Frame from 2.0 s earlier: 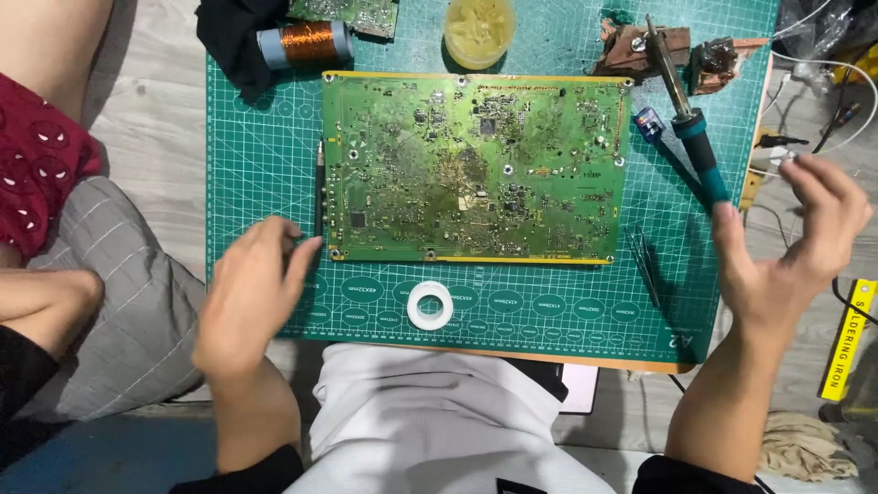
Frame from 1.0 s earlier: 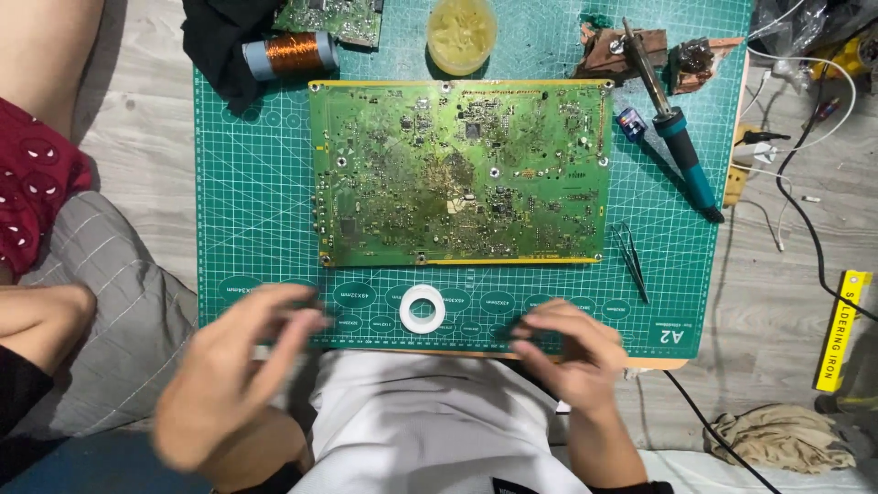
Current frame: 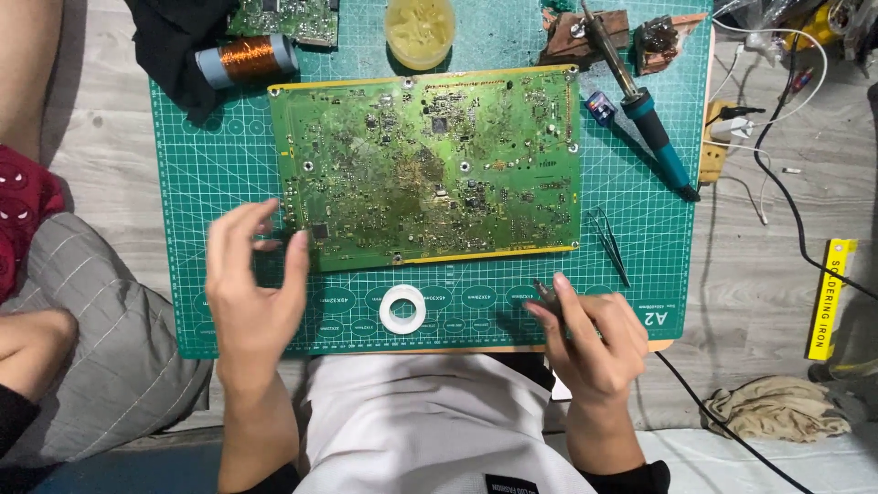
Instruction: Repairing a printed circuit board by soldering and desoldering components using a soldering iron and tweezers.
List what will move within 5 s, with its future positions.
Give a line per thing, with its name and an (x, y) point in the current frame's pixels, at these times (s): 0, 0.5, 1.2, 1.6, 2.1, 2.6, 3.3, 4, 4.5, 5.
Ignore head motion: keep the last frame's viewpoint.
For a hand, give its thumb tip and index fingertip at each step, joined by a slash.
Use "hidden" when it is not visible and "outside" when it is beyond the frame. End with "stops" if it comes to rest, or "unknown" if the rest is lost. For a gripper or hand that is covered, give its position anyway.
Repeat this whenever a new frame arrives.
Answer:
black-handled craft knife: (554, 307) (549, 314) (552, 292) (594, 229) (588, 245) (607, 285) (535, 276) (529, 271) (531, 261) (526, 256)
large green circuit board: (428, 169) (429, 170) (428, 170) (428, 170) (430, 183) stops
left hand: (296, 235)/(275, 200) (282, 222)/(279, 215) (289, 225)/(283, 215) (289, 226)/(283, 215) (289, 242)/(280, 233) (403, 250)/(411, 244) (462, 228)/(454, 222) (456, 226)/(449, 220) stops
right hand: (533, 296)/(554, 281) (521, 313)/(538, 283) (563, 296)/(527, 289) (598, 231)/(574, 249) (597, 251)/(568, 266) (586, 269)/(597, 248) (531, 266)/(509, 262) (528, 279)/(506, 259) (534, 263)/(509, 245) (524, 254)/(503, 241)

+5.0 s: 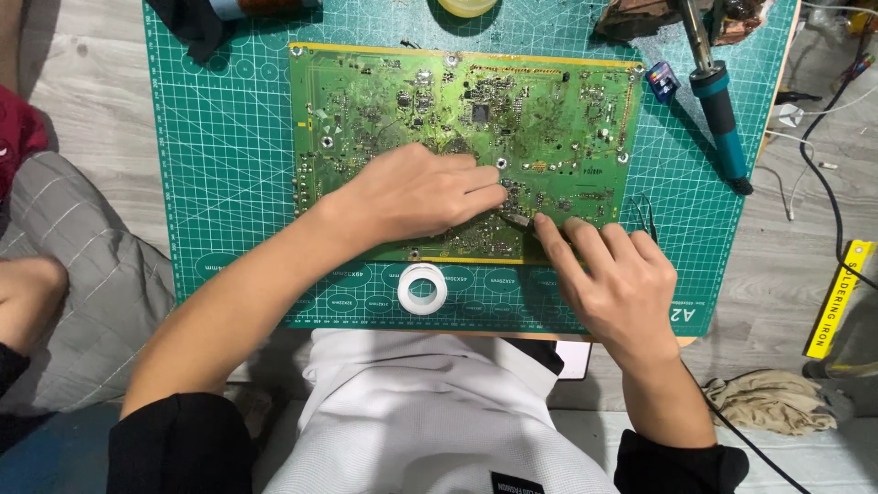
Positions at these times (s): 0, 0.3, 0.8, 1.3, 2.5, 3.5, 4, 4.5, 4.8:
left hand: (490, 196)/(480, 193) (489, 197)/(484, 194) (486, 210)/(481, 206) (489, 215)/(477, 209) (491, 198)/(482, 197) (493, 194)/(481, 193) (493, 193)/(481, 191) (490, 196)/(480, 193) (486, 190)/(482, 188)
right hand: (565, 239)/(542, 223) (558, 235)/(541, 223) (538, 236)/(541, 224) (547, 243)/(542, 234) (563, 244)/(538, 225) (560, 258)/(533, 230) (561, 260)/(532, 232) (558, 251)/(532, 230) (558, 248)/(531, 229)

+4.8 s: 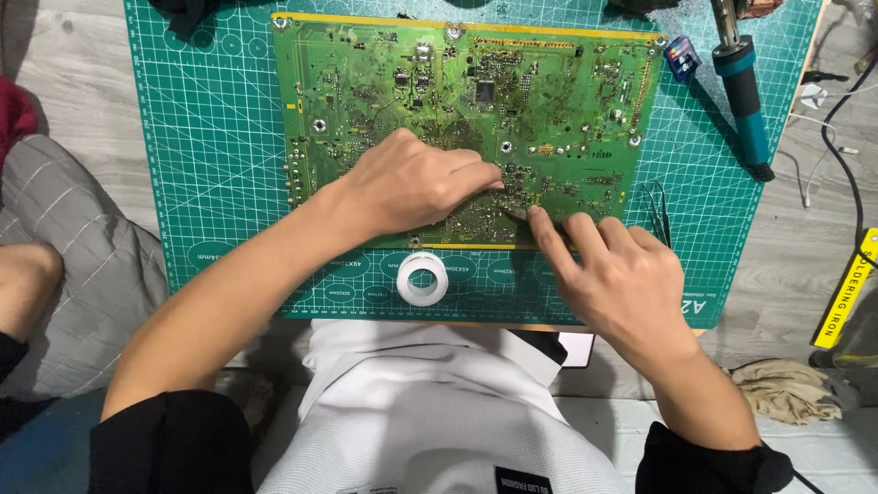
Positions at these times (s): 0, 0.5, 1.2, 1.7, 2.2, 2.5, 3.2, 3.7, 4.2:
black-handled craft knife: (565, 237) (564, 237) (566, 236) (585, 226) (653, 219) (741, 232) (617, 218) (603, 253) (614, 238)
left hand: (491, 177)/(487, 175) (486, 175)/(488, 172) (479, 171)/(485, 169) (487, 173)/(491, 168) (496, 170)/(495, 178) (497, 165)/(517, 170) (497, 182)/(487, 187) (504, 200)/(482, 190) (503, 198)/(485, 189)
right hand: (566, 240)/(539, 219) (567, 244)/(535, 218) (570, 242)/(537, 213) (580, 232)/(554, 210) (650, 218)/(607, 210) (699, 260)/(734, 220) (558, 230)/(598, 222) (535, 237)/(579, 270) (547, 234)/(588, 247)

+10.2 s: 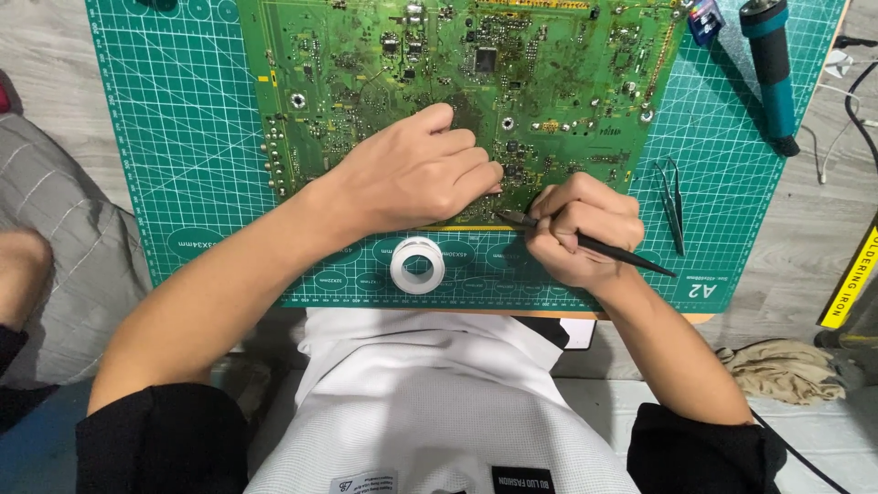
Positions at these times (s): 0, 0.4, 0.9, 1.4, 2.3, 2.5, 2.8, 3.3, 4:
black-handled craft knife: (587, 243) (586, 241) (591, 241) (595, 239) (590, 238) (591, 238) (612, 229) (629, 214) (595, 245)
right hand: (535, 210)/(565, 250) (536, 209)/(567, 250) (540, 209)/(573, 250) (543, 209)/(574, 250) (540, 210)/(571, 250) (541, 208)/(572, 249) (555, 205)/(591, 241) (572, 203)/(622, 231) (537, 212)/(573, 255)

